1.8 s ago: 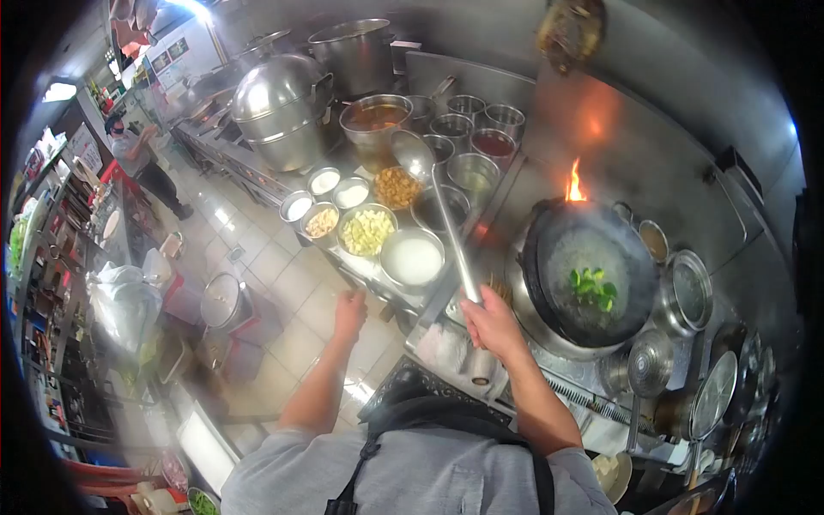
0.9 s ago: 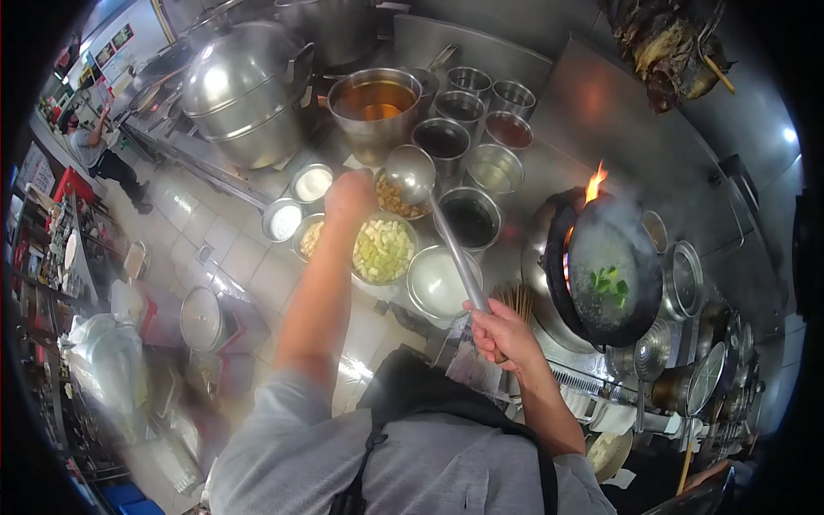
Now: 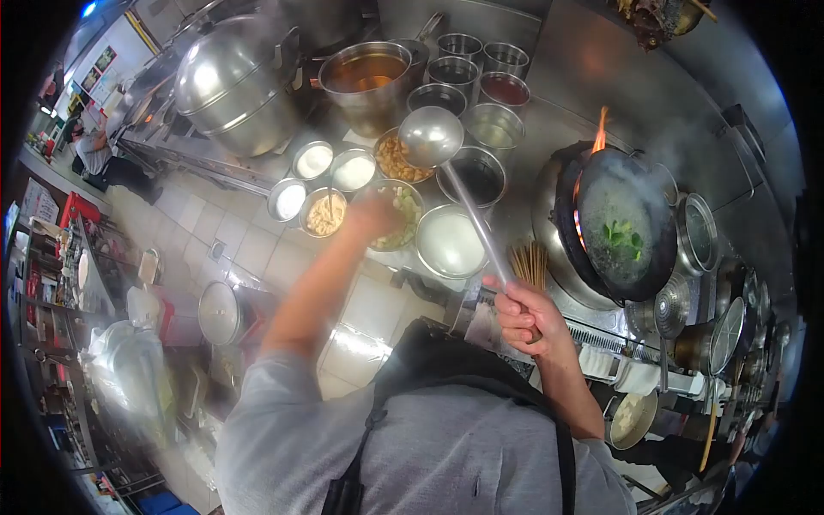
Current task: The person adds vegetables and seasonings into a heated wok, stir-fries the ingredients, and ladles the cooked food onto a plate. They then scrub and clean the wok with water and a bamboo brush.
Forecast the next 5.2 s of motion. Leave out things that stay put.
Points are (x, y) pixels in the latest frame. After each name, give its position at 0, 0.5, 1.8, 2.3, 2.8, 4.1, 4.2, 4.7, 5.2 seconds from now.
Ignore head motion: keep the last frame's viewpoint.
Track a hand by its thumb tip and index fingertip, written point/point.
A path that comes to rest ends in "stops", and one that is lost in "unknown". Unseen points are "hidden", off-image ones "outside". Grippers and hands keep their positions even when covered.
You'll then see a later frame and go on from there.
long-handled steel ladle: (466, 201) (464, 209) (583, 361) outside outside (672, 335) (675, 328) (662, 315) (669, 283)
white cloth: (483, 327) (483, 327) (483, 327) hidden hidden (486, 319) (486, 323) (486, 368) (507, 344)
pale scallion and ginger pieces: hidden (424, 158) (575, 273) outside outside hidden hidden hidden hidden
left hand: (398, 213)/(390, 196) (380, 201)/(385, 194) (482, 199)/(467, 190) (639, 388)/(634, 381) (580, 501)/(580, 496) (511, 324)/(496, 312) (513, 321)/(499, 312) (501, 372)/(527, 357) (526, 329)/(536, 333)
right hand: (513, 285)/(489, 281) (503, 301)/(485, 294) (556, 450)/(545, 434) outside outside (652, 397)/(650, 392) (649, 376)/(647, 374) (651, 367)/(644, 360) (653, 332)/(652, 326)

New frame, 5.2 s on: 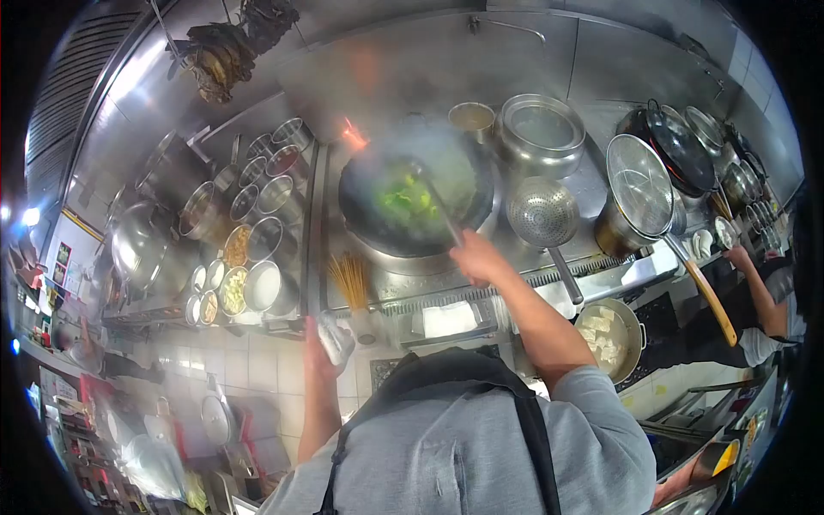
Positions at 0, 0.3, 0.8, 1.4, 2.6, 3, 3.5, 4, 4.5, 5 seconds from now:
long-handled steel ladle: (435, 200) (406, 241) (417, 220) (528, 264) (571, 237) (562, 229) (538, 235) (457, 220) (255, 217) (187, 216)
black wok: (416, 188) (416, 188) (416, 188) (411, 192) (430, 194) (460, 170) (455, 180) (415, 194) stops
white cloth: (335, 340) (331, 342) (331, 318) (397, 258) (408, 262) (429, 236) (400, 265) (412, 259) (316, 319) (330, 325)
green vegetable pieces: (406, 198) (406, 198) (406, 198) (406, 198) (477, 213) (492, 225) (514, 233) (532, 241) stops
left hand: (306, 319)/(328, 319) (306, 321)/(325, 320) (314, 298)/(336, 297) (393, 234)/(404, 240) (427, 263)/(424, 256) (446, 241)/(433, 228) (417, 272)/(399, 252) (406, 249)/(408, 247) (316, 310)/(309, 314) (326, 327)/(313, 320)
right hand: (456, 254)/(462, 249) (441, 297)/(445, 295) (443, 270)/(451, 257) (515, 321)/(518, 324) (585, 271)/(577, 271) (570, 282)/(570, 271) (551, 296)/(554, 282) (512, 309)/(504, 291) (304, 261)/(298, 250) (203, 230)/(206, 232)

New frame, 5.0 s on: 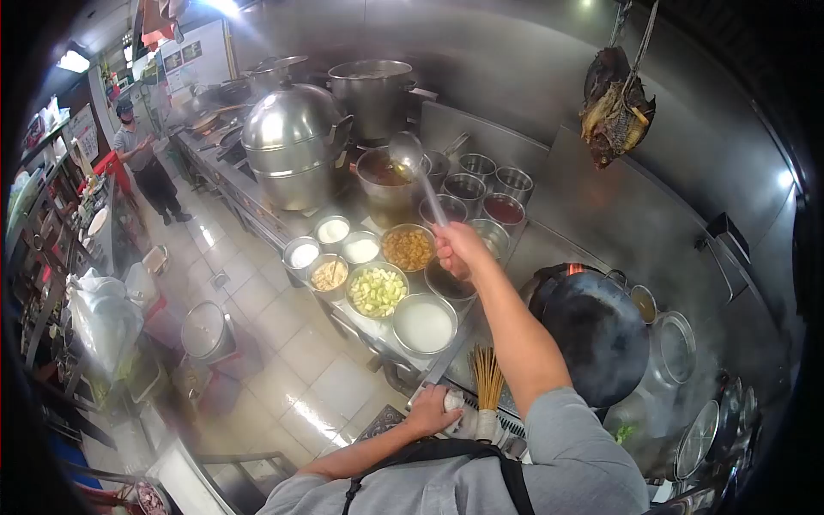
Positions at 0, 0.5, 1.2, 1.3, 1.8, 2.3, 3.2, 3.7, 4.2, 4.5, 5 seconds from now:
long-handled steel ladle: (429, 193) (586, 329) (510, 285) (510, 279) (581, 342) (653, 410) (580, 429) (539, 427) (517, 430) (514, 438) (509, 445)
left hand: (459, 408)/(446, 389) (366, 429)/(357, 430) (335, 437)/(323, 435) (323, 437)/(312, 437) (403, 341)/(402, 336) (410, 311)/(405, 308) (412, 315)/(410, 312) (417, 312)/(415, 310) (423, 319)/(420, 314) (433, 318)/(429, 317) (483, 335)/(479, 330)
right hand: (436, 227)/(435, 231) (584, 403)/(582, 386) (509, 324)/(508, 325) (514, 316)/(508, 315) (586, 387)/(576, 379) (619, 464)/(624, 450) (562, 483)/(562, 477) (539, 478)/(525, 464) (515, 477)/(503, 467) (514, 478)/(499, 471) (509, 481)/(494, 473)

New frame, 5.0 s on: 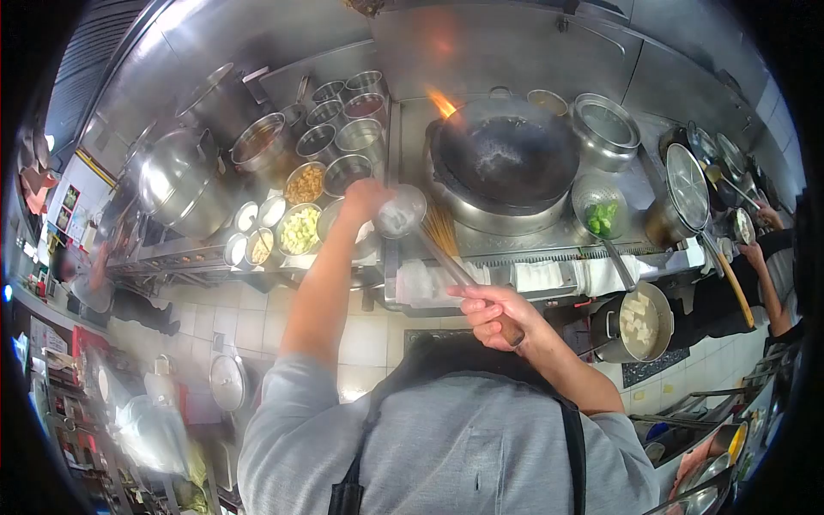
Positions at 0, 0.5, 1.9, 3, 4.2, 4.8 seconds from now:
long-handled steel ladle: (440, 254) (449, 245) (581, 173) (547, 190) (539, 183) (563, 191)
white cloth: (416, 282) (416, 282) (401, 281) (421, 273) (507, 220) (528, 241)
perforated steel strainer: (600, 206) (600, 206) (600, 206) (622, 197) stops
green vegetable pieces: (601, 218) (601, 218) (601, 218) (623, 204) (523, 161) (534, 140)
left hand: (385, 196)/(382, 196) (391, 179)/(392, 183) (379, 268)/(396, 261) (426, 254)/(404, 259) (499, 199)/(508, 202) (524, 224)/(527, 224)
right hand: (473, 289)/(455, 291) (488, 273)/(467, 275) (595, 215)/(593, 213) (621, 255)/(620, 254) (562, 229)/(564, 218) (593, 243)/(593, 241)

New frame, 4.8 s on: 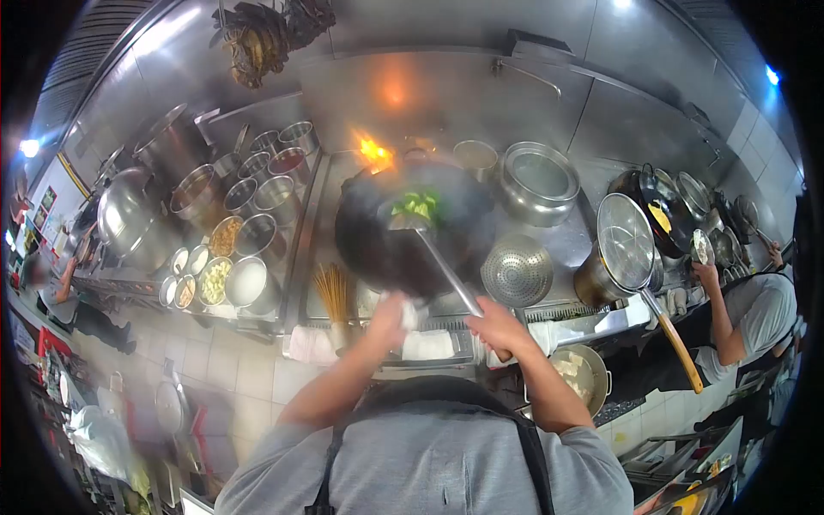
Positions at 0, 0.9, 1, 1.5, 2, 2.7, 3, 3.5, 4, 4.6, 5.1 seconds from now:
long-handled steel ladle: (443, 264) (454, 257) (470, 260) (456, 275) (453, 278) (455, 287) (451, 257) (498, 270) (462, 292) outside outside
black wok: (415, 229) (412, 235) (411, 221) (415, 222) (416, 223) (414, 228) (413, 237) (422, 230) (422, 253) (418, 232) (423, 221)
white cloth: (408, 313) (408, 314) (405, 291) (411, 293) (406, 289) (411, 296) (404, 329) (392, 315) (371, 342) (376, 280) (400, 259)
green vegetable pieces: (415, 209) (418, 213) (408, 228) (415, 226) (410, 228) (416, 222) (409, 198) (423, 190) (428, 245) (597, 478) outside
left hand: (404, 296)/(409, 295) (400, 295)/(404, 290) (399, 272)/(401, 269) (406, 278)/(409, 274) (402, 278)/(405, 278) (411, 276)/(411, 272) (399, 299)/(403, 291) (406, 315)/(386, 302) (371, 322)/(373, 322) (378, 274)/(379, 280) (393, 255)/(400, 259)
right hand: (471, 321)/(474, 317) (480, 320)/(483, 320) (491, 322)/(492, 323) (491, 325)/(495, 323) (488, 327)/(493, 324) (492, 338)/(492, 326) (473, 305)/(472, 297) (515, 285)/(511, 290) (499, 318)/(466, 312) outside outside

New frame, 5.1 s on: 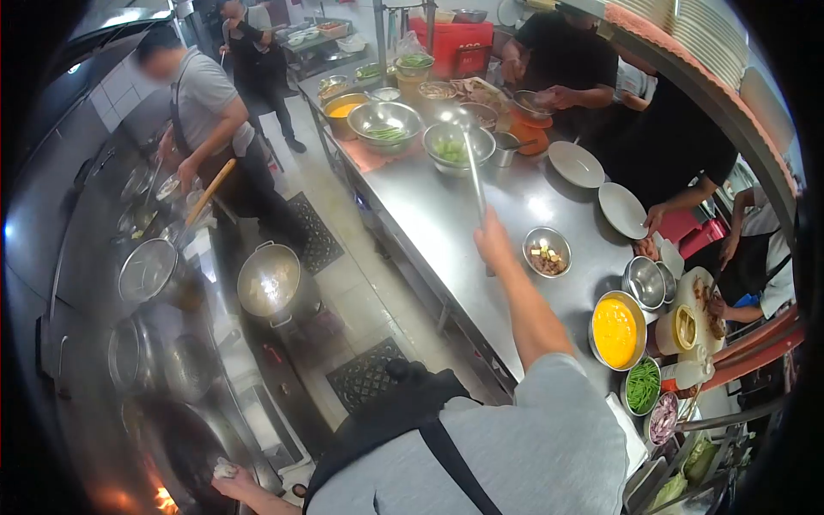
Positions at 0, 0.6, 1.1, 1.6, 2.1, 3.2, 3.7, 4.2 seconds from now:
long-handled steel ladle: (474, 176) (291, 317) (134, 352) (118, 351) (120, 388) (123, 394) (182, 457) (184, 474)
white cloth: (224, 470) (227, 467) (235, 466) (242, 465) (250, 464) outside stops
left hand: (212, 475)/(213, 469) (208, 475)/(213, 466) outside outside (222, 474)/(224, 470) (435, 439)/(434, 433) (443, 451)/(449, 443) outside/(425, 509)
right hand: (475, 230)/(480, 210) (349, 363)/(329, 352) (187, 357)/(178, 354) (127, 347)/(128, 351) (135, 361)/(136, 376) (116, 353)/(121, 372) (169, 421)/(181, 436) (202, 443)/(207, 444)

